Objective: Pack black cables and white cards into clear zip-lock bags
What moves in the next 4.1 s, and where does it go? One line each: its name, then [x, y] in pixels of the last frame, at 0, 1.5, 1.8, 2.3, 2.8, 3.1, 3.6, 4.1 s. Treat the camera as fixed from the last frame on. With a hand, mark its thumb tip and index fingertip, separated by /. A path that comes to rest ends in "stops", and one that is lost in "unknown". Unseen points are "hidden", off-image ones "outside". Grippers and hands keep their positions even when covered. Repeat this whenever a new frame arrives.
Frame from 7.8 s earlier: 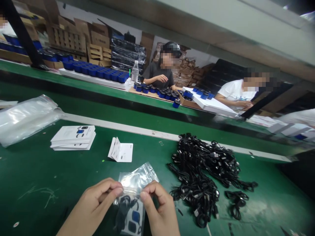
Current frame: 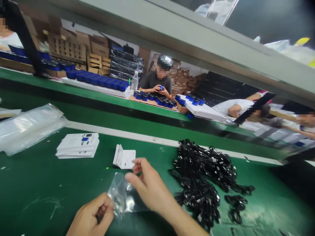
clear zip-lock bag: [117, 193] [105, 178] [98, 191] [98, 194] [99, 196] [98, 197] [99, 195] [100, 194]
white folded card: [118, 156] [124, 194] [133, 151] [118, 158] [115, 159] [116, 159] [118, 158] hidden
white folded card: [128, 158] [128, 158] [128, 158] [111, 154] [110, 154] [110, 154] [111, 154] hidden
left hand: [112, 204]/[107, 220] [99, 187]/[104, 188] [94, 197]/[99, 201] [92, 198]/[97, 203] [91, 200]/[99, 203] [93, 201]/[100, 200] [94, 203]/[99, 198] [94, 203]/[99, 205]
right hand: [126, 176]/[130, 166] [137, 205]/[140, 219] [134, 160]/[138, 167] [112, 160]/[119, 168] [110, 158]/[118, 164] [112, 158]/[119, 163] [116, 159]/[118, 163] unknown

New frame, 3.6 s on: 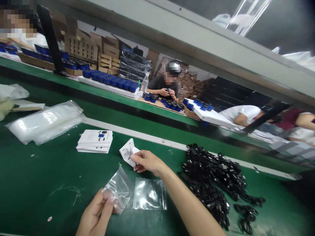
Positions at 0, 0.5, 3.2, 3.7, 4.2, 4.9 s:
clear zip-lock bag: [119, 188] [120, 187] [133, 169] [139, 190] [136, 185] [132, 187]
white folded card: [133, 155] hidden [143, 211] [143, 193] [137, 186] [134, 187]
coiled black cable: hidden hidden hidden hidden [185, 178] [146, 202]
left hand: [116, 194]/[118, 190] [117, 194]/[118, 197] [133, 186]/[129, 192] [145, 215]/[145, 215] [150, 197]/[147, 204] [145, 200]/[145, 196]

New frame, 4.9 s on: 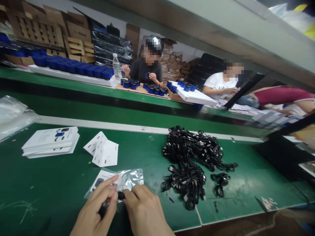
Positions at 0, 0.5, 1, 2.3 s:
clear zip-lock bag: [101, 186] [97, 190] [109, 189] [120, 204]
white folded card: [100, 186] [97, 190] [104, 191] [122, 207]
coiled black cable: [117, 197] [121, 198] [110, 189] [116, 205]
left hand: [115, 195]/[118, 191] [117, 201]/[120, 204] [121, 211]/[125, 215] [113, 188]/[111, 201]
right hand: [128, 198]/[123, 195] [130, 209]/[114, 207] [125, 203]/[125, 201] [136, 188]/[136, 199]

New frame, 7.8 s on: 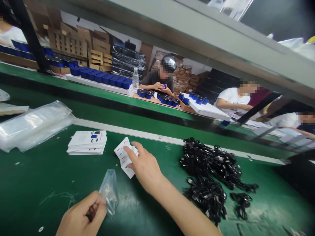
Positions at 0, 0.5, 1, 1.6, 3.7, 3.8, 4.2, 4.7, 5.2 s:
clear zip-lock bag: [120, 180] [111, 172] [118, 162] [128, 168] hidden [140, 187] [138, 186] stops
white folded card: [129, 162] [121, 204] [121, 208] [143, 209] hidden [140, 190] [138, 188] [135, 187] [136, 185]
coiled black cable: hidden hidden hidden hidden [195, 187] [195, 188] [161, 195] [156, 200] [151, 201]
right hand: [130, 164]/[126, 149] [128, 209]/[122, 205] [120, 221]/[126, 199] [151, 210]/[148, 212] [196, 192]/[196, 187] [196, 189]/[197, 180] [167, 199]/[172, 194] [162, 213]/[156, 187] [158, 202]/[157, 214]

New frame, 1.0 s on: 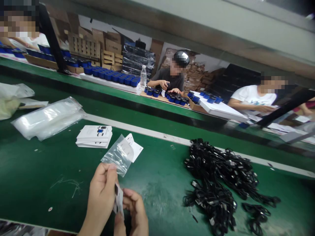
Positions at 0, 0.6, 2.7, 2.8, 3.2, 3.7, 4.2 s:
clear zip-lock bag: [119, 155] [127, 162] hidden [139, 183] [137, 181] stops
white folded card: [119, 200] [139, 204] hidden [139, 185] [137, 183] [135, 182] [136, 180]
coiled black cable: hidden hidden [198, 190] [198, 190] [160, 193] [155, 197] [150, 198]
left hand: [113, 165]/[113, 178] [127, 177]/[125, 186] unknown
right hand: [118, 212]/[124, 192] [148, 207]/[144, 208] [199, 195]/[199, 190] [199, 192]/[201, 182] [166, 198]/[171, 194] [160, 212]/[156, 185] [157, 200]/[155, 211]

